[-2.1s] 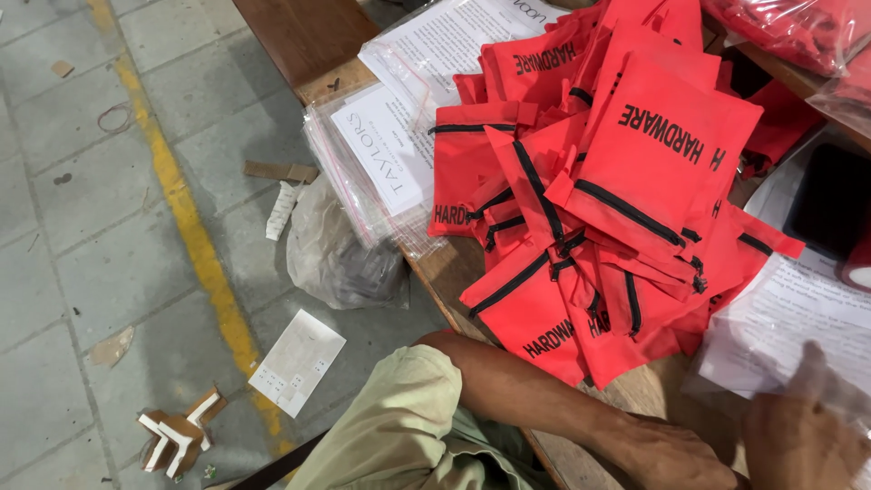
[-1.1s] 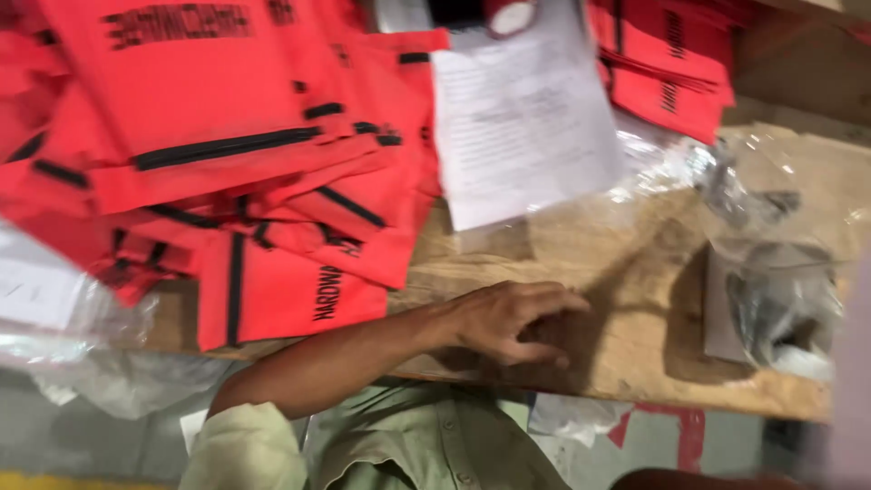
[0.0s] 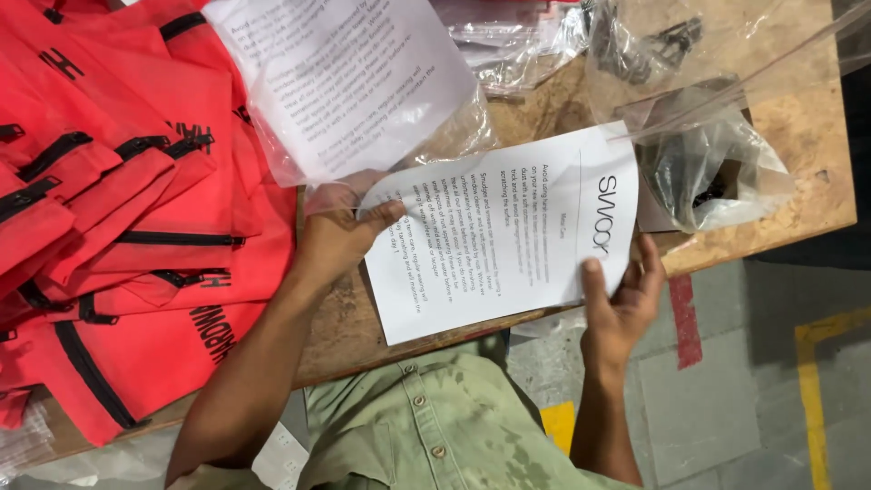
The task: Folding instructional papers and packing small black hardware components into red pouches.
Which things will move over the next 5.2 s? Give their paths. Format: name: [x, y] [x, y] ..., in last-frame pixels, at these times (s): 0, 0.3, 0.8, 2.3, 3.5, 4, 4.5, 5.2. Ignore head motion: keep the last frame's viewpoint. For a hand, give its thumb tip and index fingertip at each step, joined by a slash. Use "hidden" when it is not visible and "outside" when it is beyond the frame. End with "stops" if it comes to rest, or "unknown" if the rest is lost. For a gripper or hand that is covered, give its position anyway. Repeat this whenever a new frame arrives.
white printed instruction sheet: [501, 234] [531, 218] [496, 217] [480, 229] [474, 230] [483, 241] [502, 209] [498, 210]
left hand: [407, 206]/[410, 182] [430, 199]/[421, 163] [415, 180]/[425, 169] [421, 182]/[437, 158] [418, 180]/[429, 148] [423, 179]/[431, 146] [444, 146]/[451, 109] [442, 161]/[443, 101]
right hand: [586, 262]/[646, 239] [612, 281]/[640, 232] [565, 267]/[558, 233] [512, 287]/[483, 267] [482, 313]/[460, 280] [522, 284]/[511, 208] [486, 188]/[518, 113] [514, 186]/[525, 143]

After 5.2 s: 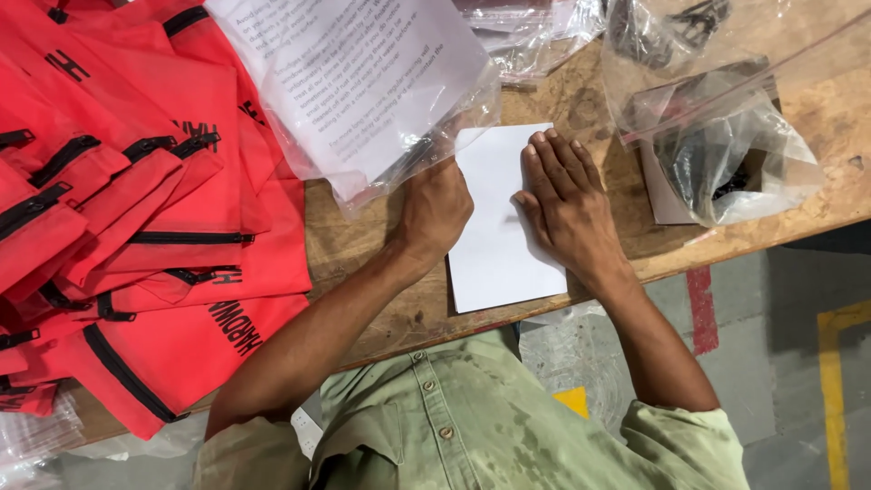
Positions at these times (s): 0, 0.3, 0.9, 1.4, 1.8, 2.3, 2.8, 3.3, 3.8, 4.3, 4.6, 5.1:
white printed instruction sheet: [505, 218] [505, 216] [504, 222] [499, 223] [550, 169] [515, 169] [497, 171] [493, 169] [492, 169] [492, 171] [496, 171] [501, 175]
left hand: [448, 169]/[448, 110] [448, 171]/[450, 109] [444, 167]/[447, 117] [459, 163]/[468, 140] [459, 162]/[462, 133] [489, 205]/[480, 166] [437, 176]/[450, 140] [425, 180]/[452, 140] [431, 184]/[449, 145] [432, 182]/[451, 147] [460, 187]/[464, 162] [464, 204]/[532, 174]
right hand: [521, 194]/[533, 150] [536, 206]/[537, 183] [565, 332]/[544, 312] [556, 215]/[561, 171] [578, 194]/[576, 204] [559, 211]/[549, 178] [508, 237]/[495, 199] [487, 246]/[479, 201] [491, 243]/[480, 202] [488, 249]/[477, 205] [491, 250]/[478, 205] [558, 251]/[539, 211]

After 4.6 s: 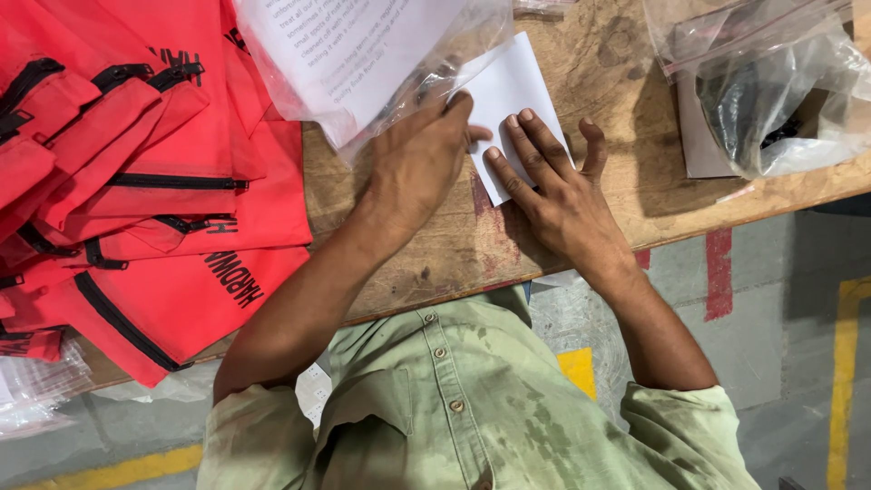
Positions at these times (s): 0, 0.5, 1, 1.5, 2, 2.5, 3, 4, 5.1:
white printed instruction sheet: [509, 116] [514, 119] [518, 123] [519, 125] [519, 119] [520, 124] [522, 123] [561, 166] [561, 241]
left hand: [468, 133]/[473, 104] [472, 153]/[551, 118] [471, 150]/[556, 127] [472, 152]/[552, 134] [471, 163]/[551, 133] [481, 172]/[525, 148] [480, 150]/[524, 110] [507, 138]/[506, 139] [518, 191]/[533, 193]
right hand: [500, 206]/[487, 155] [574, 208]/[555, 163] [575, 203]/[565, 173] [598, 195]/[595, 165] [578, 183]/[572, 143] [568, 84]/[532, 39] [585, 194]/[580, 164] [642, 121]/[643, 105] outside

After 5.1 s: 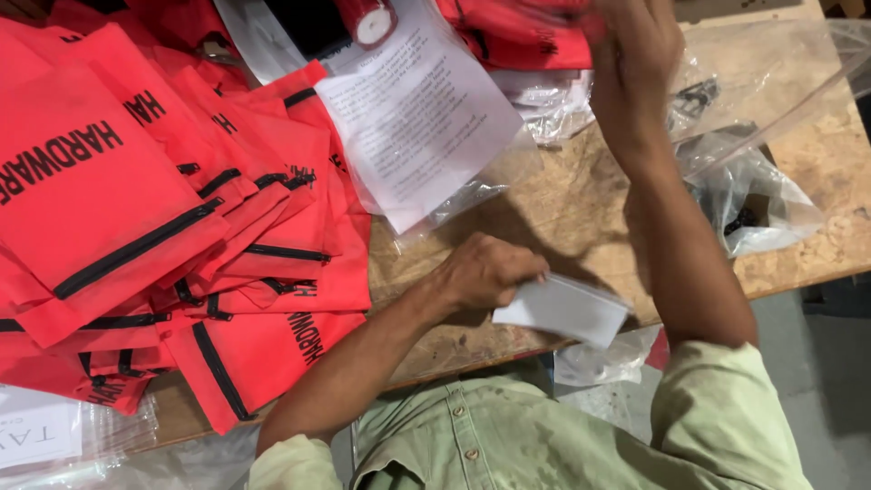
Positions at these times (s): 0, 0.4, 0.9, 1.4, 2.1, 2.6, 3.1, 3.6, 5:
white printed instruction sheet: [562, 308] [593, 329] [614, 308] [605, 288] [617, 279] [616, 280] [596, 274] [589, 283] hidden
red HARDWARE zip pouch: [547, 19] [540, 201] [557, 198] [546, 210] [535, 221] [528, 218] [523, 208] [521, 217] [517, 227]
left hand: [523, 268]/[535, 269] [565, 323]/[564, 309] [580, 280]/[582, 241] [559, 264]/[554, 257] [565, 284]/[558, 271] [545, 283]/[544, 281] [558, 266]/[548, 239] [556, 268]/[556, 257] [547, 258]/[553, 243]
right hand: [589, 20]/[597, 38] [612, 255]/[601, 235] [630, 322]/[627, 307] [626, 298]/[635, 276] [636, 285]/[646, 277] [632, 287]/[642, 279] [603, 279]/[612, 265] [597, 304]/[590, 285] [551, 265]/[592, 222]

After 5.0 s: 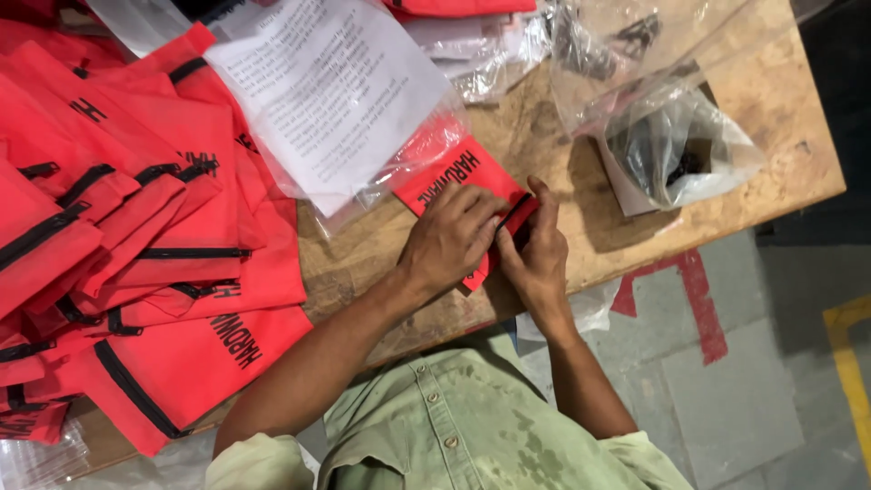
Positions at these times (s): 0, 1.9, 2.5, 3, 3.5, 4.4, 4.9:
red HARDWARE zip pouch: [463, 191] [442, 160] [448, 160] stops
left hand: [494, 221]/[500, 204] [498, 194]/[501, 161] unknown
right hand: [503, 228]/[539, 177] outside unknown

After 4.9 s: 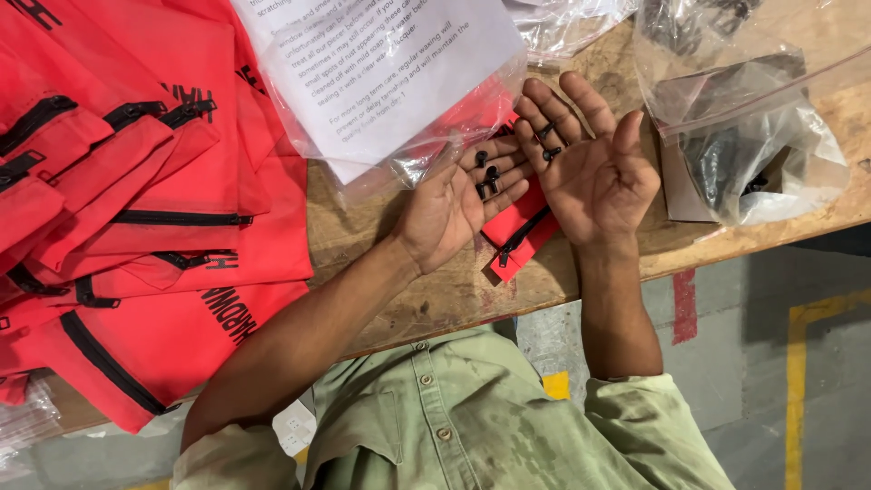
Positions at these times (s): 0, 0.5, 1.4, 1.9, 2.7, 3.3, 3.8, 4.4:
red HARDWARE zip pouch: [497, 184] [497, 184] [497, 184] [497, 184] [497, 184] [490, 158] [502, 165] [505, 159]
handful of small black screws: [489, 176] [494, 173] [494, 173] [513, 168] [564, 183] [572, 195] [588, 241] [569, 247]
left hand: [453, 133]/[516, 143] [454, 135]/[498, 143] [451, 130]/[519, 137] [463, 136]/[537, 133] [521, 220]/[519, 199] [506, 226]/[502, 214] [519, 209]/[504, 209] [520, 207]/[510, 204]
right hand: [646, 114]/[568, 75] [595, 146]/[562, 99] [670, 143]/[631, 116] [613, 183]/[582, 159] [672, 176]/[573, 126] [678, 192]/[579, 138] [692, 235]/[593, 187] [655, 226]/[560, 199]

